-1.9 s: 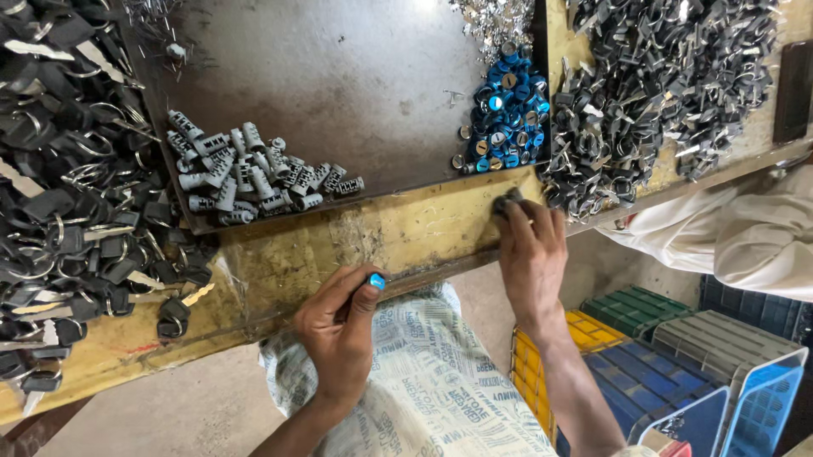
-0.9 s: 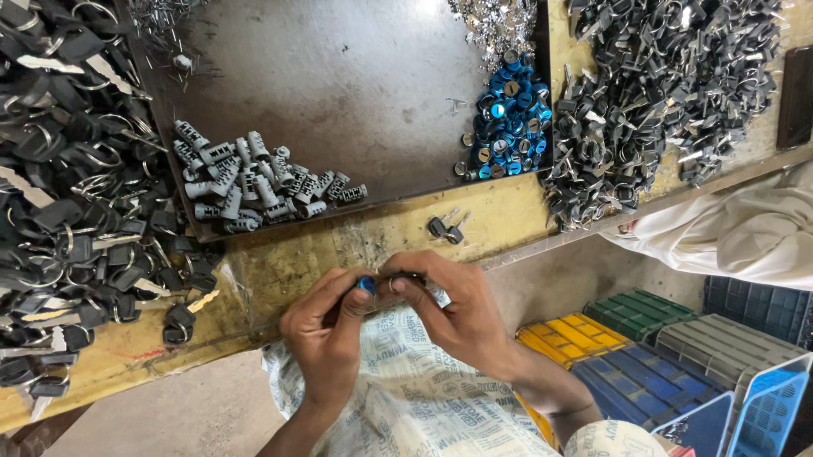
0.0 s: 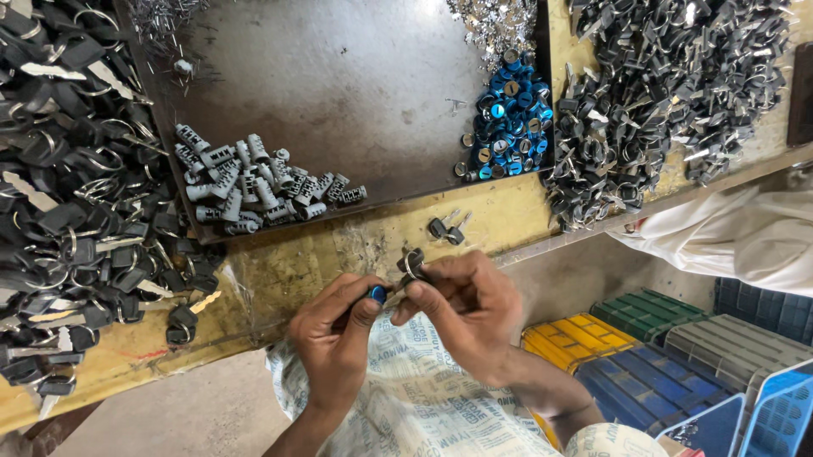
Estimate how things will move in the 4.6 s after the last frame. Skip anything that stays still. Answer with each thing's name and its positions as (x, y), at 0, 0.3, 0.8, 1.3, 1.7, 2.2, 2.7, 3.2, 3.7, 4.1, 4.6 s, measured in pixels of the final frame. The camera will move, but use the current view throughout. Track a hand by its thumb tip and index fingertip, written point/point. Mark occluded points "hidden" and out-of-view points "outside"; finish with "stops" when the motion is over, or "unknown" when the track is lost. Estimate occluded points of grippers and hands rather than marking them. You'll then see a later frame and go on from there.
grey lock cylinder with blue cap: (377, 294) (379, 297) (372, 312) (375, 245) (364, 243) stops
pair of black-headed keys on a ring: (410, 269) (430, 267) (396, 283) (392, 252) stops
left hand: (378, 297)/(382, 282) (381, 298)/(385, 283) (370, 306)/(369, 290) (376, 266)/(382, 242) (382, 280)/(375, 256) (374, 280)/(379, 283) (369, 279)/(377, 281) (373, 275)/(383, 279) (382, 287)/(369, 286) (365, 264)/(370, 264) (328, 246)/(339, 245)
right hand: (421, 286)/(431, 278) (430, 281)/(440, 285) (401, 295)/(418, 305) (498, 74)/(498, 69) (411, 227)/(414, 218) (393, 101)/(379, 86) (387, 101)/(383, 92) (408, 251)/(404, 253) (401, 270)/(402, 267) (398, 250)/(390, 251) (405, 84)/(403, 74)

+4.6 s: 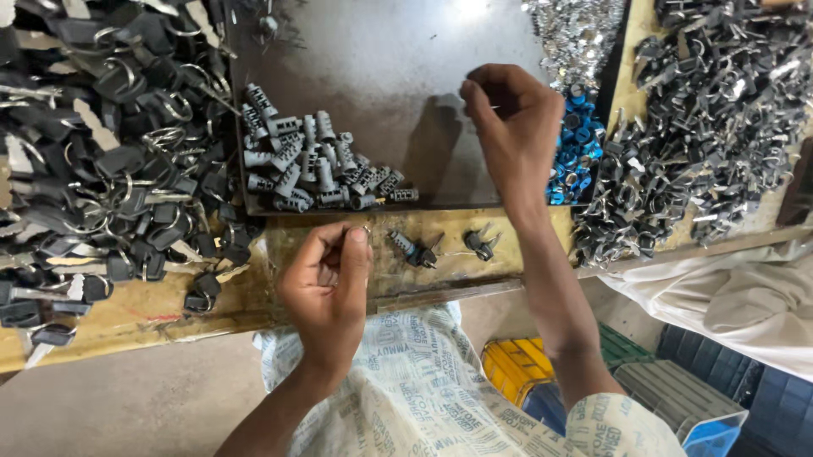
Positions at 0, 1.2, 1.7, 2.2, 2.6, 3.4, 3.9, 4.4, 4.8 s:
left hand: (361, 234)/(369, 235) (409, 268)/(411, 270) (419, 276)/(409, 268) (407, 270)/(398, 269) (381, 267)/(387, 273) (366, 258)/(371, 259) (373, 249)/(384, 249) (396, 238)/(409, 238) (415, 229)/(428, 226)
right hand: (462, 87)/(462, 77) (439, 249)/(441, 246) (440, 259)/(442, 257) (424, 258)/(428, 254) (395, 245)/(401, 234) unknown

